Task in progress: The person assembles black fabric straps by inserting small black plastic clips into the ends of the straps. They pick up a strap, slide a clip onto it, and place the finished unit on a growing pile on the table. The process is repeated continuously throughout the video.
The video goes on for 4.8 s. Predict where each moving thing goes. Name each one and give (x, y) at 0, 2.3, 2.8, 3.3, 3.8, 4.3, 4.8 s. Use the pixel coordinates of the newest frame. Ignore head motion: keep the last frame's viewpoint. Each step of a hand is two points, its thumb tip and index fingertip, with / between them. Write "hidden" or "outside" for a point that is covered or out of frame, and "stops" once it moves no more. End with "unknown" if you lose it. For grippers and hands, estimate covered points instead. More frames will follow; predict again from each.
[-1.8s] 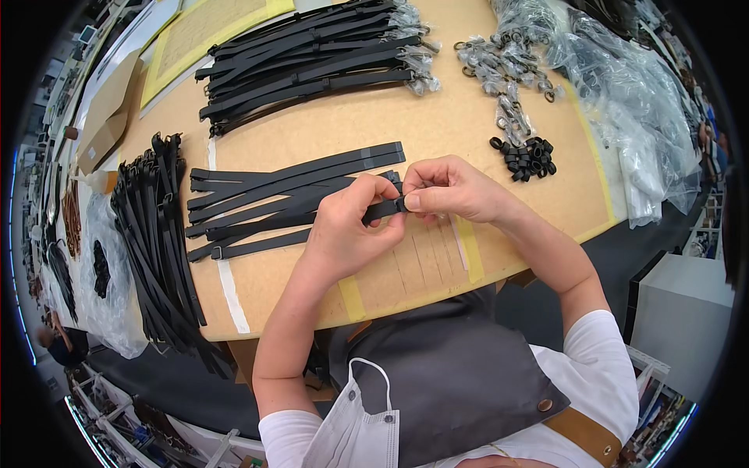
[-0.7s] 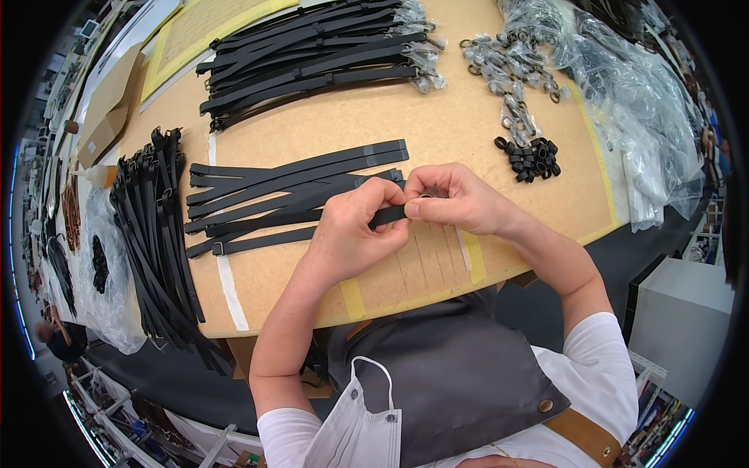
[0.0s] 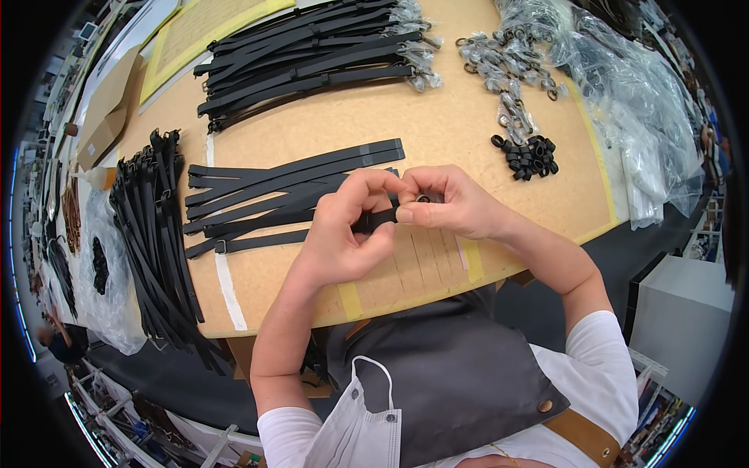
black strap: (303, 236) (317, 112) stops
black strap: hidden (240, 248) (263, 230) (265, 223) (265, 222) (270, 216) (273, 224)
small black loop clip: (367, 221) (356, 104) stops
small black loop clip: hidden hidden (419, 134) (411, 154) (410, 161) (408, 151) (401, 143)
plastic-wrapped metal snap hook: (425, 200) (430, 106) stops
left hand: (385, 226)/(393, 195) (336, 168)/(336, 151) (380, 176)/(375, 155) (374, 178)/(374, 159) (374, 181)/(377, 164) (374, 178)/(373, 159) (374, 172)/(368, 155)
right hand: (400, 214)/(412, 214) (473, 131)/(481, 118) (433, 126)/(412, 120) (422, 140)/(401, 141) (422, 144)/(400, 148) (418, 133)/(408, 129) (415, 140)/(416, 124)

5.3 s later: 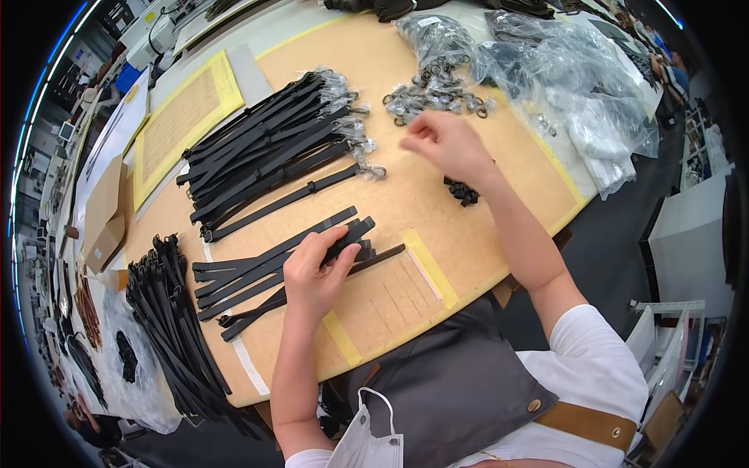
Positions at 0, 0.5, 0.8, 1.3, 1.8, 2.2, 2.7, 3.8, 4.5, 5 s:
small black loop clip: (353, 229) (342, 237) hidden hidden hidden hidden hidden hidden hidden (329, 281)
plastic-wrapped metal snap hook: hidden (389, 178) (372, 195) (363, 212) (349, 247) (361, 262) (380, 268) (385, 266) (390, 270) (386, 273)
left hand: (354, 249)/(342, 227) (339, 249)/(334, 232) (341, 247)/(333, 230) (332, 246)/(322, 228) (343, 248)/(331, 231) (354, 261)/(348, 248) (363, 267)/(360, 253) (363, 269)/(355, 260) (369, 273)/(364, 254) (357, 279)/(353, 247)
right hand: (406, 150)/(414, 142) (398, 159)/(395, 158) (389, 186)/(383, 175) (382, 214)/(381, 202) (372, 232)/(364, 225) (377, 236)/(361, 234) (366, 261)/(366, 261) (363, 261)/(377, 261) (366, 266)/(375, 266) (370, 263)/(372, 269)

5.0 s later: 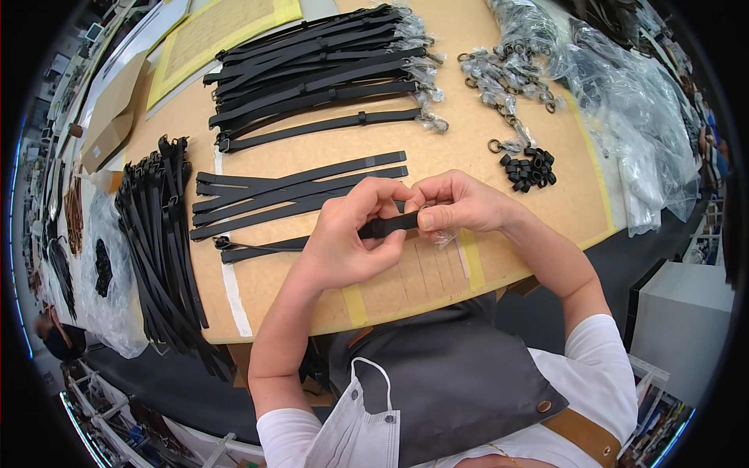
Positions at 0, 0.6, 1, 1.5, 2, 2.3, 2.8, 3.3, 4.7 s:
black strap: (301, 243) (336, 179) (323, 164) (331, 122) stops
black strap: hidden hidden hidden hidden (230, 193) (244, 141) (297, 243) (297, 239) (301, 234)
small black loop clip: (377, 228) (409, 165) (401, 149) (375, 118) stops
small black loop clip: hidden hidden hidden hidden hidden hidden (459, 159) (447, 171) (434, 163)
plastic-wrapped metal snap hook: (441, 236) (435, 186) (432, 159) (427, 132) (430, 138) stops
left hand: (396, 233)/(403, 196) (306, 194)/(298, 193) (271, 175)/(260, 178) (324, 150)/(316, 140) (327, 149)/(318, 143) (246, 153)/(244, 134) (412, 196)/(406, 175) (406, 198)/(399, 177) (399, 191)/(395, 174)
right hand: (420, 219)/(414, 226) (440, 158)/(455, 173) (428, 144)/(440, 156) (432, 121)/(431, 113) (518, 105)/(517, 106) (514, 158)/(518, 151) (468, 157)/(454, 161) (457, 165)/(438, 169) (443, 157)/(444, 157)

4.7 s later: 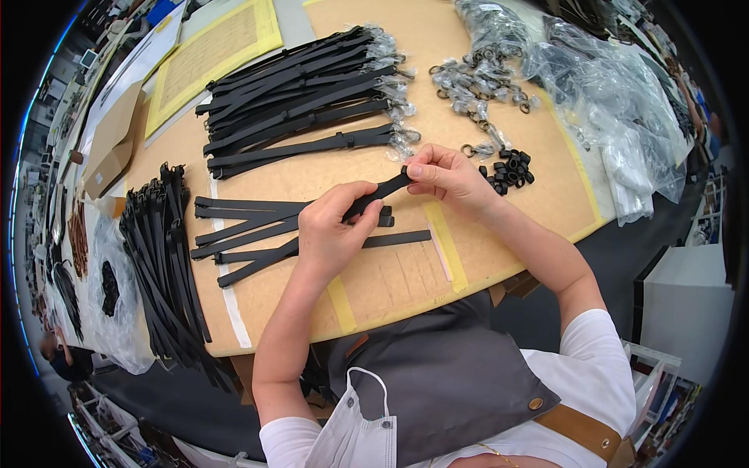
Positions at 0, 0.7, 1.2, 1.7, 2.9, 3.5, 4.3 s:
small black loop clip: (406, 174) (373, 210) hidden hidden hidden hidden hidden
plastic-wrapped metal snap hook: (476, 150) (481, 147) (431, 191) (419, 185) (401, 219) (403, 233) hidden
left hand: (375, 204)/(370, 189) (390, 216)/(384, 191) (378, 210)/(374, 192) (380, 212)/(375, 195) (393, 226)/(387, 209) (392, 238)/(392, 224) (385, 238)/(376, 226)
right hand: (414, 168)/(415, 168) (477, 151)/(482, 137) (426, 186)/(427, 167) (424, 189)/(410, 169) (419, 212)/(406, 197) (398, 232)/(399, 232) (392, 229)/(403, 234)

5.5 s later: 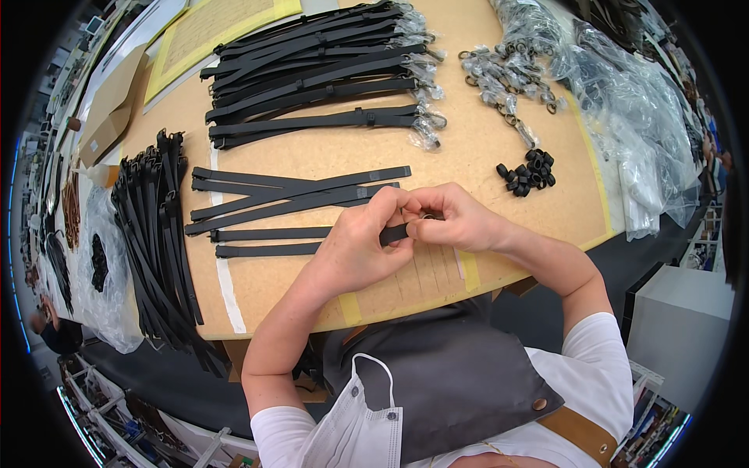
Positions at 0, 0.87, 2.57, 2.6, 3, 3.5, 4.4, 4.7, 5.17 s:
black strap: (314, 233) (326, 187) (310, 137) stops
black strap: hidden hidden (255, 203) (256, 205) (277, 218) (281, 217) (282, 217) (294, 215) (291, 214)
small black loop clip: hidden (395, 180) hidden hidden (376, 138) stops
small black loop clip: hidden hidden (461, 144) (458, 146) (439, 157) (431, 157) (428, 170) (407, 186) (386, 187)
plastic-wrapped metal snap hook: (431, 215) (450, 167) (434, 142) stops
plastic-wrapped metal snap hook: (524, 133) (524, 133) (524, 133) (524, 133) (524, 133) (524, 133) (524, 133) (524, 133) (506, 125)
left hand: (407, 238)/(414, 206) (326, 207)/(310, 184) (376, 166)/(375, 146) (380, 171)/(378, 149) (398, 188)/(392, 166) (404, 190)/(399, 171) (398, 184)/(396, 166) (413, 202)/(408, 173) (403, 193)/(399, 176)
right hand: (413, 230)/(415, 229) (427, 175)/(439, 185) (471, 135)/(455, 131) (469, 137)/(453, 133) (449, 149)/(428, 140) (440, 158)/(433, 147) (435, 178)/(424, 157) (420, 190)/(415, 169) (506, 132)/(512, 120)

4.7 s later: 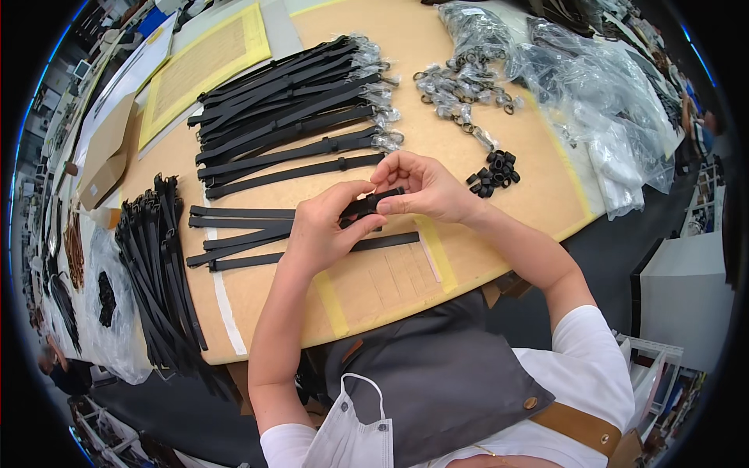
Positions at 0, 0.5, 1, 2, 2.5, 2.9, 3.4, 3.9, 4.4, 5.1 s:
black strap: (277, 238) (275, 238) (268, 239) (271, 241) (267, 237) (268, 243) (267, 243) (262, 251) (259, 257) (269, 245)
small black loop clip: (372, 202) (355, 206) hidden hidden hidden hidden hidden hidden hidden hidden
plastic-wrapped metal snap hook: (481, 137) (466, 134) (399, 175) (361, 201) (351, 181) (352, 193) (359, 199) (352, 205) (355, 220) (381, 237)
left hand: (381, 216)/(372, 191) (371, 209)/(365, 194) (357, 200)/(352, 183) (358, 199)/(352, 185) (348, 175)/(339, 165) (348, 181)/(341, 171) (355, 183)/(348, 172) (350, 189)/(342, 177) (345, 208)/(336, 191) (363, 232)/(359, 217)
right hand: (384, 204)/(378, 186) (468, 141)/(473, 129) (405, 183)/(406, 167) (389, 191)/(386, 170) (296, 397)/(288, 408) (299, 407)/(290, 418) (299, 418)/(292, 431) (333, 410)/(308, 403) (378, 183)/(364, 173) (378, 217)/(363, 213)

